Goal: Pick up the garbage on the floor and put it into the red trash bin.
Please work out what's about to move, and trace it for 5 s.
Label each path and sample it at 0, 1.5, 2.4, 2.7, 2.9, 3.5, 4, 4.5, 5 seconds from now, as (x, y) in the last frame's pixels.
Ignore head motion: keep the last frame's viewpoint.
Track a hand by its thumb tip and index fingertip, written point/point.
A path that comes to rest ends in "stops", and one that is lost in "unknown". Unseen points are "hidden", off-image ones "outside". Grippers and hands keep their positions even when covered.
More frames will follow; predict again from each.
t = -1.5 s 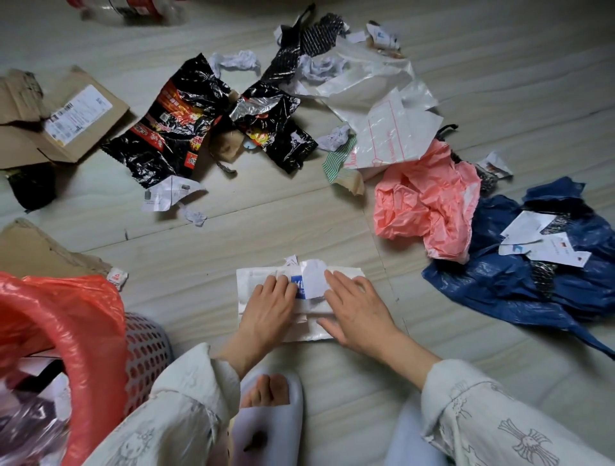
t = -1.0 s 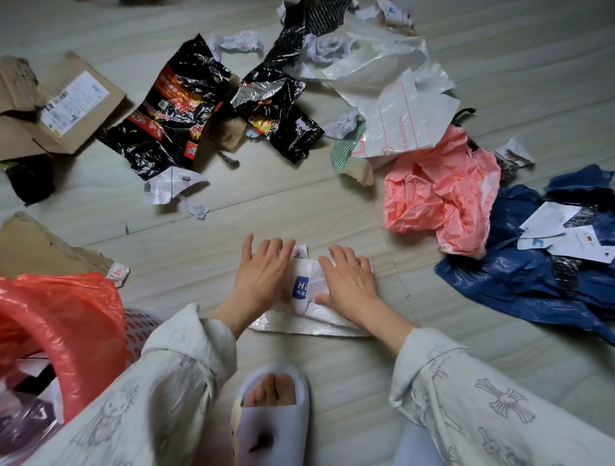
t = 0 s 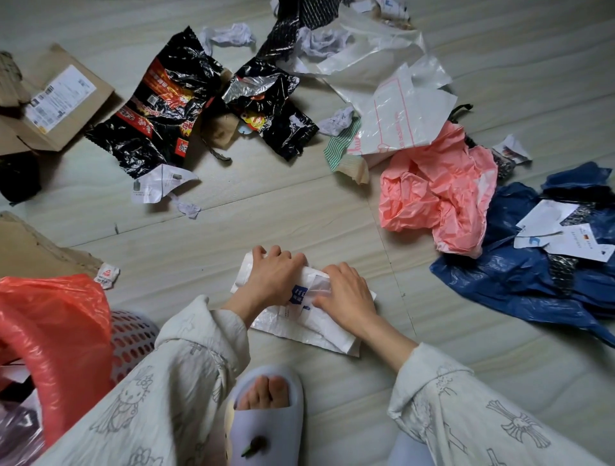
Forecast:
white plastic bag with blue logo: (302, 306) outside (12, 342) (31, 329) (18, 335) outside hidden hidden hidden
left hand: (290, 287)/(301, 260) outside outside (1, 407)/outside outside outside unknown
right hand: (313, 292)/(321, 270) outside outside outside outside outside unknown

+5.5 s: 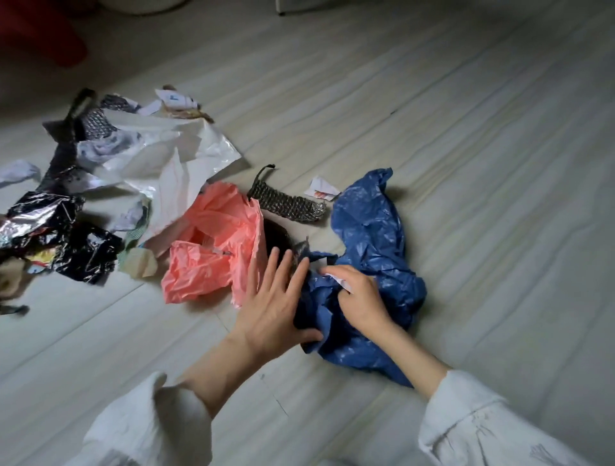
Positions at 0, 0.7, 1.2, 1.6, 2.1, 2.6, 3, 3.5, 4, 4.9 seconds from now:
dark blue plastic bag with paper tags: (365, 283) (320, 305) (306, 307) (300, 309) (316, 339) (309, 265) (156, 157) (41, 141) outside outside
small white paper scrap with red print: (323, 189) (323, 189) (323, 189) (323, 189) (323, 189) (323, 189) (310, 184) (282, 199) (197, 255) (160, 270)
pink plastic bag: (217, 246) (217, 246) (217, 246) (217, 246) (217, 246) (217, 246) (217, 246) (217, 246) (179, 265) (146, 303)
left hand: (321, 340)/(302, 258) (290, 302)/(304, 283) (286, 343)/(296, 283) (300, 388)/(301, 305) (297, 345)/(309, 335) (303, 290)/(300, 265) (183, 219)/(178, 185) (109, 200)/(95, 184) (16, 249)/(0, 246) (9, 303)/(6, 298)
right hand: (348, 292)/(320, 268) (317, 286)/(313, 272) (327, 287)/(320, 290) (328, 284)/(323, 295) (322, 310)/(308, 320) (342, 222)/(338, 217) (305, 194)/(313, 172) (286, 201)/(282, 193) (192, 256)/(200, 241) (167, 290)/(128, 266)

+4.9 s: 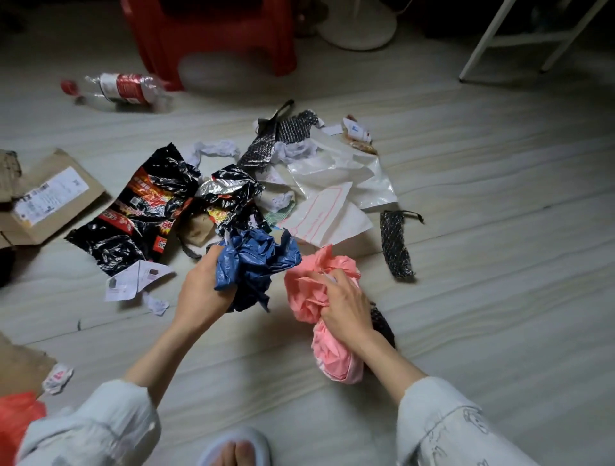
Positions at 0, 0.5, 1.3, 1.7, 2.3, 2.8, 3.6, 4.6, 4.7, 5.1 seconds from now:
small white paper scrap with red print: (330, 279) (223, 320) outside outside outside outside outside hidden hidden hidden
pink plastic bag: (325, 306) (83, 331) outside outside outside outside outside outside outside outside
left hand: (239, 265)/(236, 259) outside outside outside outside outside outside outside outside outside
right hand: (330, 297)/(306, 265) (125, 263)/(115, 228) outside outside outside outside outside outside outside outside

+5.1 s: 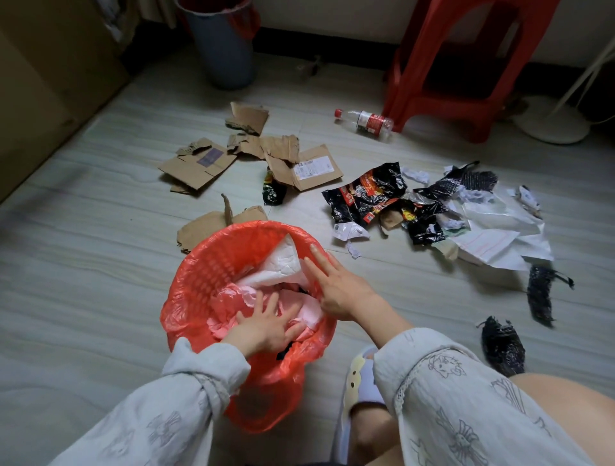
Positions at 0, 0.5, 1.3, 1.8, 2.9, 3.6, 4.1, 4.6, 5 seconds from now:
crumpled black bubble wrap piece: (503, 346) (503, 346) (503, 346) (513, 339) (525, 302) (523, 320) (516, 316) (529, 307) (538, 248)
short black bubble wrap strip: (540, 293) (540, 293) (540, 293) (540, 293) (545, 280) (536, 302) (521, 297) (531, 290) (514, 231)
translucent bag with red lines: (488, 247) (488, 247) (488, 247) (488, 247) (488, 247) (478, 286) (476, 289) (482, 275) (469, 216)
left hand: (302, 324)/(300, 298) (298, 331)/(293, 312) (436, 245)/(449, 238) (463, 286)/(472, 280) (490, 255)/(475, 228) (453, 293)/(478, 257) (456, 288)/(458, 264) (454, 265)/(454, 258) (431, 217)/(432, 204)
right hand: (322, 288)/(305, 252) (318, 301)/(300, 265) (493, 254)/(489, 240) (496, 351)/(495, 308) (525, 297)/(528, 297) (534, 318)/(539, 306) (525, 311)/(524, 306) (542, 302)/(539, 297) (541, 236)/(527, 226)

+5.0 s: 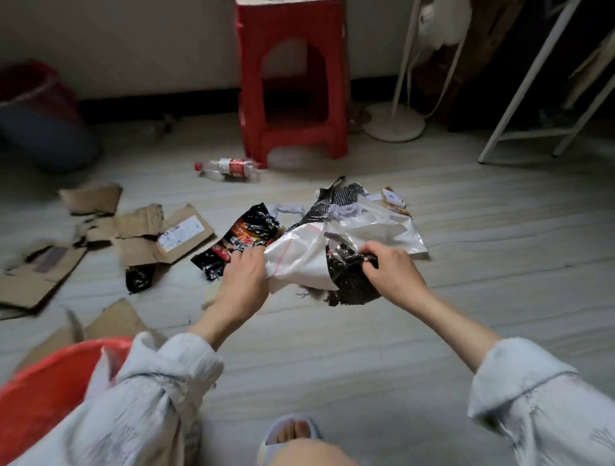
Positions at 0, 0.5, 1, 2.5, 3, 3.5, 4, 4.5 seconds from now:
crumpled black bubble wrap piece: (353, 281) (73, 409) outside outside outside outside hidden hidden
short black bubble wrap strip: (346, 258) (1, 402) hidden hidden hidden hidden hidden hidden
translucent bag with red lines: (298, 258) (47, 428) (49, 462) outside outside outside hidden hidden
left hand: (263, 271)/(262, 255) (16, 442)/(9, 390) outside/(51, 438) outside/(116, 440) outside/(117, 432) (67, 350)/(86, 326) (280, 265)/(290, 239) (303, 292)/(333, 257)
right hand: (366, 258)/(355, 249) (114, 321)/(106, 317) (109, 441)/(102, 431) (114, 461)/(110, 439) (118, 445)/(116, 430) (115, 319)/(119, 299) (351, 250)/(347, 234) (370, 271)/(373, 253)

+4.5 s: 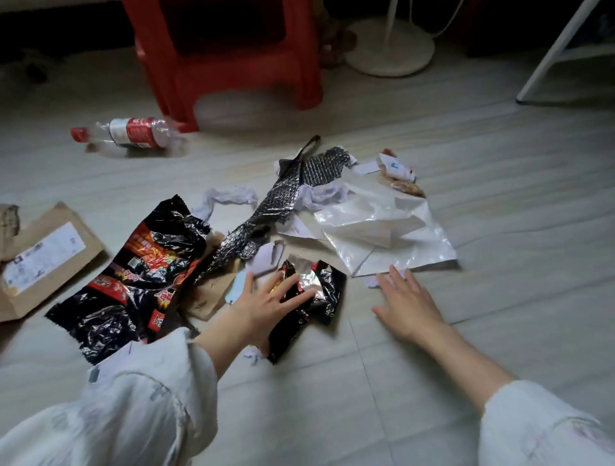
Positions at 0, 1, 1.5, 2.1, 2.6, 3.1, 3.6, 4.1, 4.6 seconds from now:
small black snack wrapper: (306, 300) (303, 323) (301, 315) (282, 267) (299, 289) (307, 345) hidden hidden hidden
glossy white plastic bag: (384, 226) (387, 259) (382, 304) (380, 310) (377, 316) (394, 371) outside hidden hidden
long silver-black bubble wrap strip: (264, 213) (264, 213) (264, 213) (264, 213) (278, 244) (282, 296) hidden hidden hidden
brown packing tape strip: (209, 291) (209, 291) (209, 291) (210, 296) (211, 299) (209, 324) hidden hidden hidden
left hand: (266, 346)/(314, 282) (289, 340)/(300, 310) (273, 319)/(287, 303) (253, 275)/(273, 250) (255, 307)/(279, 282) (266, 362)/(289, 340) unknown
right hand: (375, 301)/(377, 267) (354, 269)/(363, 250) (354, 328)/(365, 257) (358, 310)/(368, 263) (365, 295)/(364, 284) (394, 346)/(401, 347) unknown

